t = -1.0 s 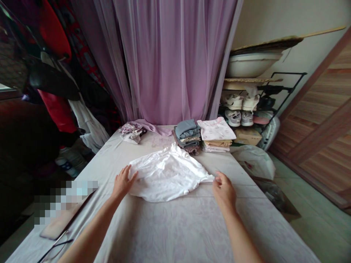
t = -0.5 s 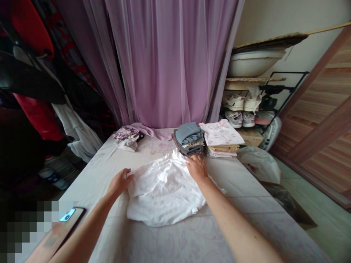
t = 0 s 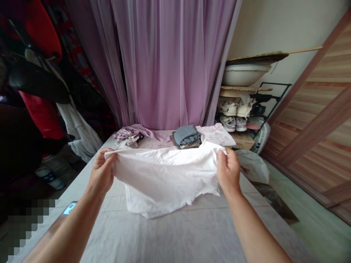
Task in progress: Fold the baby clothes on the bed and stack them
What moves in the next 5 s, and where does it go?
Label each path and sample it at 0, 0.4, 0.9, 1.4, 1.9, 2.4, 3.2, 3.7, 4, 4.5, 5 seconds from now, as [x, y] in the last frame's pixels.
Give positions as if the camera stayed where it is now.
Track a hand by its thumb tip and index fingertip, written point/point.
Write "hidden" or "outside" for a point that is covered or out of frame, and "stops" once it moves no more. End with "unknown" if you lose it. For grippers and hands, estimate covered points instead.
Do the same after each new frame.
white baby shirt: [166, 178] [180, 192] [171, 205] [168, 209] [165, 208] [168, 208] [168, 208] [168, 201] [164, 177] [167, 155] [166, 205]
left hand: [119, 154]/[112, 153] [116, 135]/[110, 134] [140, 166]/[137, 166] [139, 164]/[138, 165] [146, 170]/[142, 171] [143, 176]/[143, 176] [141, 176]/[142, 176] [131, 162]/[133, 161] [113, 137]/[114, 136] [95, 119]/[97, 119] [119, 141]/[121, 141]
right hand: [221, 151]/[218, 148] [248, 156]/[246, 150] [199, 168]/[201, 170] [200, 165]/[201, 167] [178, 166]/[176, 166] [181, 166]/[179, 167] [187, 167]/[185, 167] [191, 159]/[188, 160] [204, 142]/[199, 140] [221, 128]/[216, 127] [187, 145]/[186, 145]

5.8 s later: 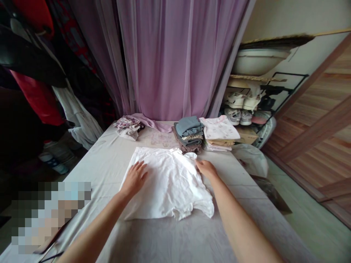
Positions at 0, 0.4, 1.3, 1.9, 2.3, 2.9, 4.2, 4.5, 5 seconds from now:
left hand: [145, 173]/[147, 166] [154, 176]/[151, 166] [141, 187]/[144, 183] [124, 223]/[127, 212] [124, 206]/[126, 207] [116, 212]/[118, 214] [167, 176]/[166, 168] [146, 159]/[144, 154] [148, 154]/[147, 149]
right hand: [195, 161]/[197, 169] [200, 156]/[202, 156] [184, 191]/[178, 191] [182, 202]/[179, 202] [178, 202]/[177, 196] [178, 219]/[181, 224] [193, 196]/[191, 188] [195, 189]/[192, 183] [173, 173]/[174, 163]

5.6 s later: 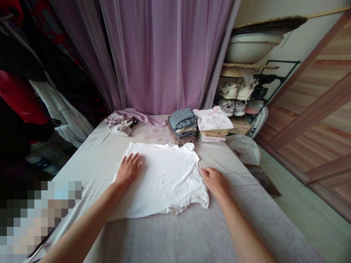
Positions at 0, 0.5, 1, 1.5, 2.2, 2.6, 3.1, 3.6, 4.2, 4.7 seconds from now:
white baby shirt: [158, 178] [160, 177] [158, 175] [161, 177] [159, 179] [159, 176] [158, 167] [159, 166] stops
left hand: [140, 163]/[141, 156] [142, 180]/[139, 169] [148, 192]/[146, 177] [140, 192]/[138, 177] [139, 205]/[142, 190] [121, 215]/[133, 208] [121, 171]/[122, 171] [125, 165]/[124, 166] [126, 163]/[124, 163] [126, 173]/[127, 165]
right hand: [201, 169]/[202, 173] [206, 177]/[204, 175] [188, 191]/[185, 179] [176, 213]/[173, 197] [176, 216]/[174, 218] [177, 203]/[174, 204] [174, 171]/[172, 173] [196, 196]/[191, 178] [203, 179]/[202, 171] [152, 197]/[149, 184]

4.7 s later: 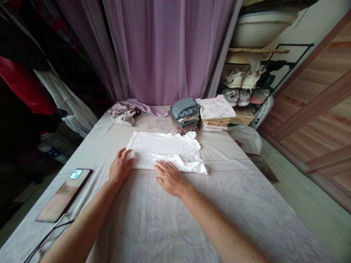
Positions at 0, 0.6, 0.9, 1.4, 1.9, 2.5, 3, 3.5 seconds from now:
left hand: [131, 158]/[131, 151] [128, 159]/[134, 155] [146, 166]/[147, 161] [155, 170]/[154, 159] [127, 152]/[126, 147] [137, 135]/[136, 135] [129, 131]/[126, 132] [125, 153]/[118, 147]
right hand: [156, 178]/[153, 167] [199, 173]/[193, 168] [206, 167]/[205, 169] [206, 169]/[210, 175] [202, 153]/[200, 149] [195, 143]/[195, 144] [187, 135]/[187, 133] [192, 154]/[195, 150]

